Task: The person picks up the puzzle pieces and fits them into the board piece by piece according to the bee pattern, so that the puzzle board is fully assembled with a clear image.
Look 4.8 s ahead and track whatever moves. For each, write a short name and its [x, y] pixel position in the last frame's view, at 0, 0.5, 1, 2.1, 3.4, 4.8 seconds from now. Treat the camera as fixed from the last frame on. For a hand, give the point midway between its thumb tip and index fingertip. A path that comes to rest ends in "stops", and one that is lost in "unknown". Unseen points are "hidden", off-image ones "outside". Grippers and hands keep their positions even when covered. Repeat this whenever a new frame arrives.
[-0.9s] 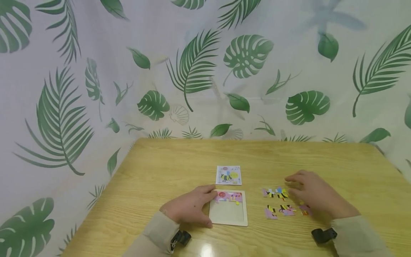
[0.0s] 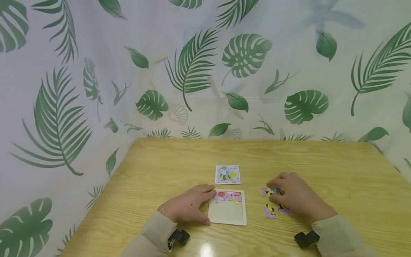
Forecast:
pink puzzle piece with white wing and bee tail: [267, 191] [266, 192] [265, 192] [227, 201] [219, 205] [218, 206]
right hand: [269, 187] [268, 187] [266, 187] [234, 195] [225, 198] [227, 200]

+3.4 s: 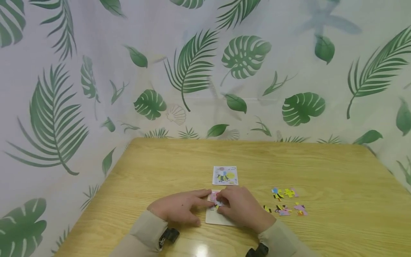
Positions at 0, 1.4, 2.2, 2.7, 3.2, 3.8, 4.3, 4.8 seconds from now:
right hand: [223, 199] [225, 201] [237, 194] [270, 186] [275, 184] [275, 185] stops

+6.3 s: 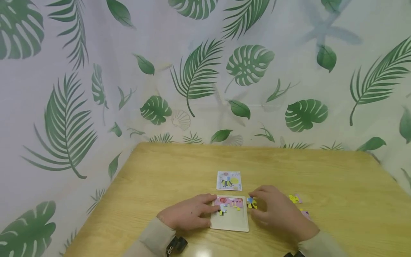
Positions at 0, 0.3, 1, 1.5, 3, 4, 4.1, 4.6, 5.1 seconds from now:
striped puzzle piece with blue wing: [252, 203] [237, 209] [230, 211] stops
right hand: [252, 197] [239, 202] [232, 203] [233, 203] [235, 204] [238, 211] [238, 210] [238, 210] [245, 202]

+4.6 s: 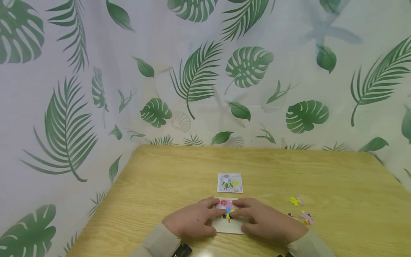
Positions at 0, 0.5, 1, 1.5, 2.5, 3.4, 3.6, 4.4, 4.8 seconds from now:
puzzle piece with yellow bee face: [297, 201] [297, 201] [297, 201] [297, 201] [297, 201] [296, 201] [293, 201] [257, 209] [246, 211]
right hand: [239, 212] [246, 204] [270, 196] [287, 193] [294, 193] [295, 197] [292, 196] [261, 203] [251, 205]

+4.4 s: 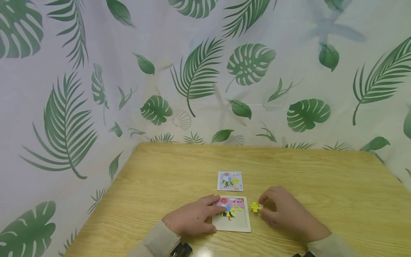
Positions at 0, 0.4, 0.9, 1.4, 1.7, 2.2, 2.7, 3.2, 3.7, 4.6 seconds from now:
puzzle piece with yellow bee face: [257, 207] [246, 210] [239, 212] stops
left hand: [227, 211] [227, 211] [227, 211] [228, 211] [234, 216] [233, 215] [233, 215] [232, 214] [232, 213] [226, 209]
right hand: [261, 201] [251, 204] [245, 205] [244, 206] [244, 207] [246, 205] [246, 206] [243, 208] [247, 210] [247, 205]

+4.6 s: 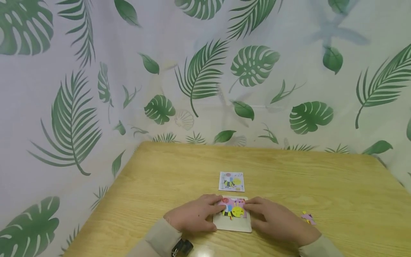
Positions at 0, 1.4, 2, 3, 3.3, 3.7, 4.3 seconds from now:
pink corner puzzle piece with bee stripes: hidden [274, 220] [274, 220] [269, 220] [258, 219] [243, 217] [226, 218]
right hand: [248, 206] [274, 207] [270, 212] [266, 212] [257, 211] [245, 210] [230, 211]

